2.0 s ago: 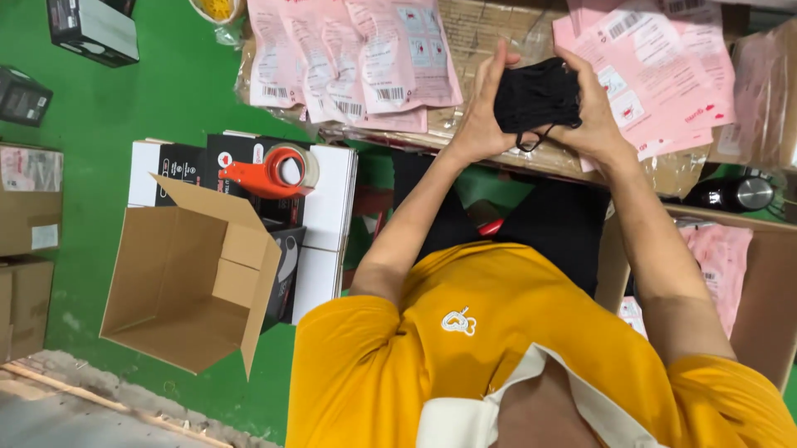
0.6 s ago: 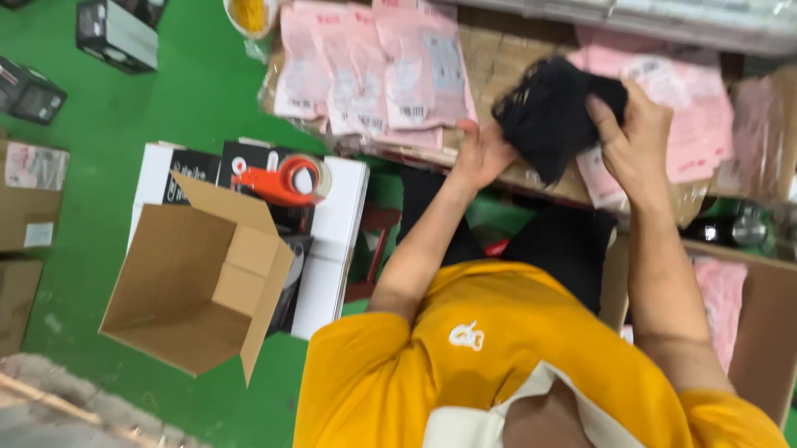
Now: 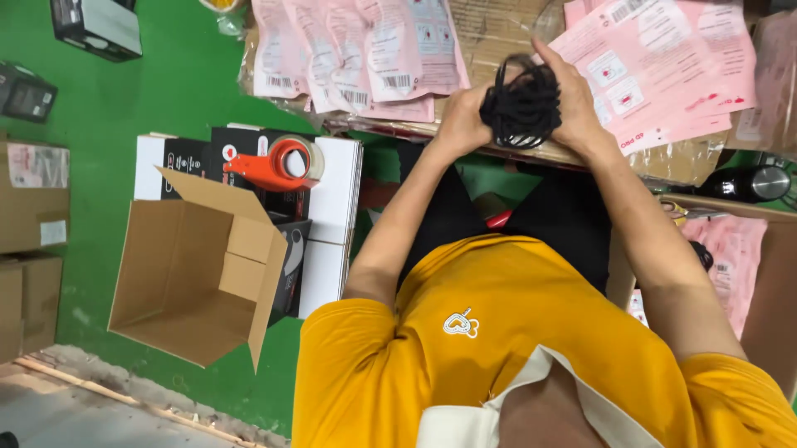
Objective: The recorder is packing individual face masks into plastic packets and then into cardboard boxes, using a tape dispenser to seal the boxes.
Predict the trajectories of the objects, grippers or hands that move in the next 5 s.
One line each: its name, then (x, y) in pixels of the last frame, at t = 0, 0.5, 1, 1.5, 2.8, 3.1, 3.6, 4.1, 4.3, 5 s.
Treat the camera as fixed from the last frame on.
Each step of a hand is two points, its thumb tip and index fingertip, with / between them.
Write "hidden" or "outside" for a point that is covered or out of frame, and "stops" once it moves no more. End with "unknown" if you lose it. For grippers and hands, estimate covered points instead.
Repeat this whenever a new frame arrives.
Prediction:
stack of black face masks: (522, 105) outside (735, 116) (698, 98) hidden hidden hidden hidden hidden hidden
stack of black face masks: hidden hidden hidden hidden hidden hidden hidden hidden outside (557, 85)
pink plastic mask packet: (638, 68) (638, 68) (646, 54) (681, 79) (587, 95) (552, 12) (431, 2) (425, 10) stops
left hand: (504, 107)/(502, 66) (658, 80)/(657, 53) (655, 104)/(664, 95) (690, 90)/(714, 33) (614, 51)/(596, 78) outside (473, 25)/outside (557, 29)/outside (611, 47)/outside (544, 104)/(540, 16)
right hand: (522, 87)/(539, 34) (748, 85)/(796, 55) (698, 121)/(740, 101) (696, 116)/(717, 87) (625, 75)/(636, 79) (535, 50)/outside outside unknown

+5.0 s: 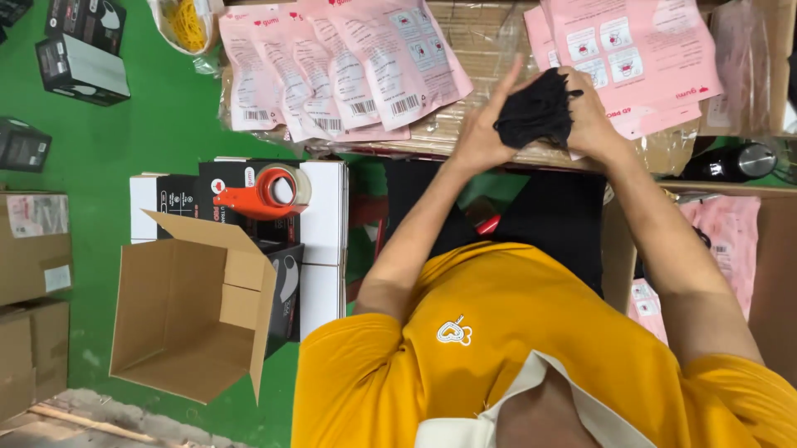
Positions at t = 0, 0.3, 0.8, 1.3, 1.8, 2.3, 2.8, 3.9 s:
stack of black face masks: (537, 111) (529, 77) (636, 39) (520, 86) (500, 112) (568, 128) outside (670, 87)
left hand: (527, 129)/(511, 51) (521, 109)/(482, 36) (449, 113)/(454, 82) (423, 115)/(500, 83) (489, 140)/(481, 106) (540, 135)/(553, 112) (635, 90)/(633, 84) (656, 88)/(682, 22)
right hand: (535, 114)/(551, 66) (564, 101)/(566, 69) (644, 12)/outside (549, 74)/(556, 55) (505, 130)/(530, 53) (563, 139)/(562, 105) (740, 139)/outside (678, 108)/(686, 85)

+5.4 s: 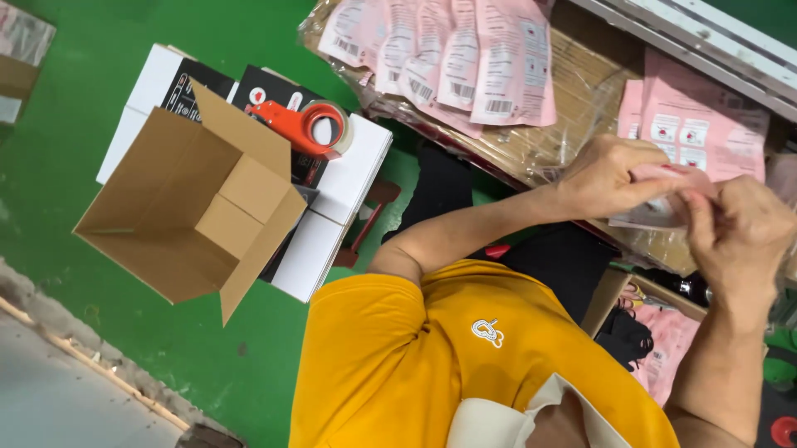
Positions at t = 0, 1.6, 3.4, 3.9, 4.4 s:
pink plastic mask packet: (426, 56) (426, 56) (253, 141) (237, 204) (237, 204)
right hand: (690, 196)/(709, 201) (498, 149)/(521, 104) (530, 113)/(540, 88) unknown

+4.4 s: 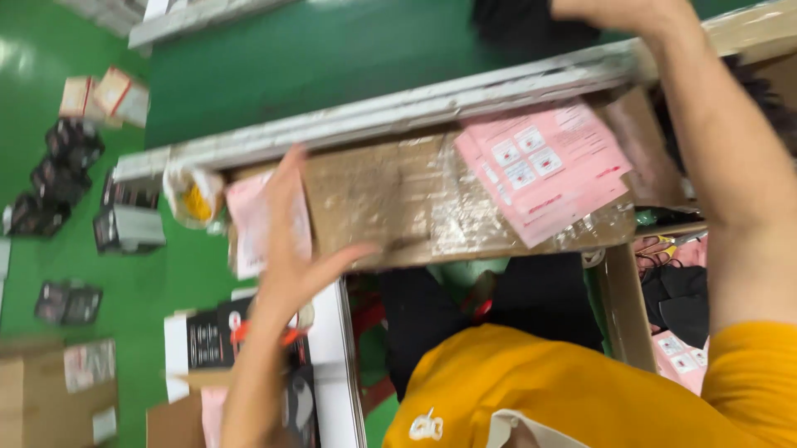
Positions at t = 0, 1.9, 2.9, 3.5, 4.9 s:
stack of black face masks: hidden (573, 219) (427, 205) (520, 192) (532, 199)
pink plastic mask packet: (548, 162) (548, 162) (548, 162) (548, 162) (520, 200)
left hand: (361, 248)/(295, 167) (344, 213)/(360, 192) (429, 224)/(398, 183) (494, 188)/(487, 173) (524, 210)/(523, 167)

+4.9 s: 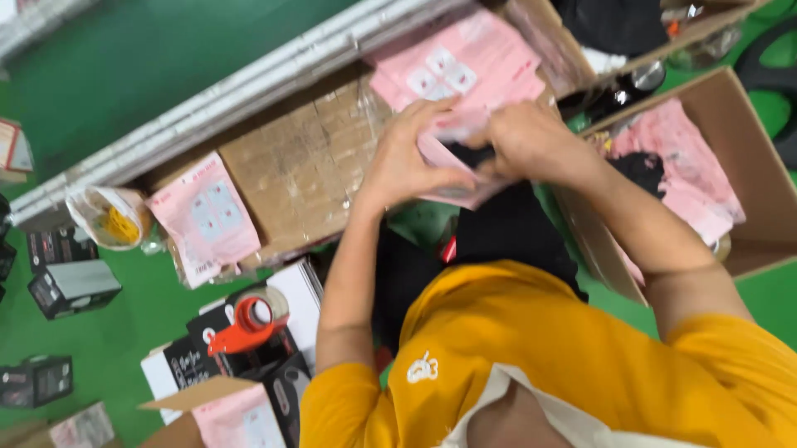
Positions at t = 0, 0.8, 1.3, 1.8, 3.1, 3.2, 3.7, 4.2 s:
stack of black face masks: hidden hidden hidden outside (356, 145) (377, 169) (387, 152) (395, 159)
pink plastic mask packet: (458, 156) (444, 166) (284, 196) stops
pink plastic mask packet: (203, 218) (203, 218) (203, 218) (182, 210) (204, 220) stops
left hand: (460, 166)/(447, 122) (444, 158)/(436, 149) (215, 162)/(227, 171) (190, 171)/(156, 177) (362, 179)/(303, 127) (375, 188)/(313, 141) (405, 188)/(328, 145) (399, 187)/(355, 152)
right hand: (488, 171)/(471, 140) (456, 159)/(466, 147) unknown

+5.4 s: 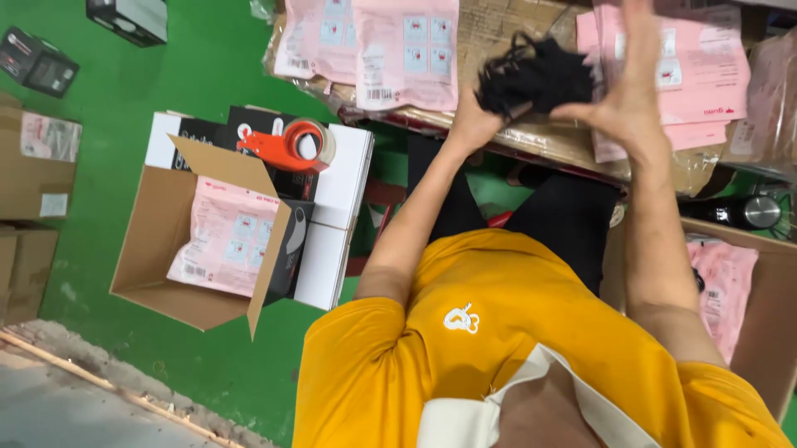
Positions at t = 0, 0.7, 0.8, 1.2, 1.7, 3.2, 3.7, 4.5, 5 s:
stack of black face masks: (536, 77) (699, 96) outside outside (782, 150) hidden hidden hidden hidden
pink plastic mask packet: (679, 68) (679, 68) (679, 68) (679, 68) (703, 107) (589, 131) (482, 53) (432, 50) (432, 50)
left hand: (531, 104)/(523, 67) (679, 86)/(683, 50) (725, 78)/(731, 62) (708, 125)/(704, 115) (746, 108)/(754, 93) (626, 115)/(628, 101) outside (498, 85)/(490, 47) (627, 105)/(650, 52)
right hand: (544, 101)/(580, 30) (671, 119)/(699, 97) (770, 129)/outside (786, 189)/outside (769, 143)/(794, 134) (656, 121)/(662, 120) (472, 82)/(521, 29) outside outside

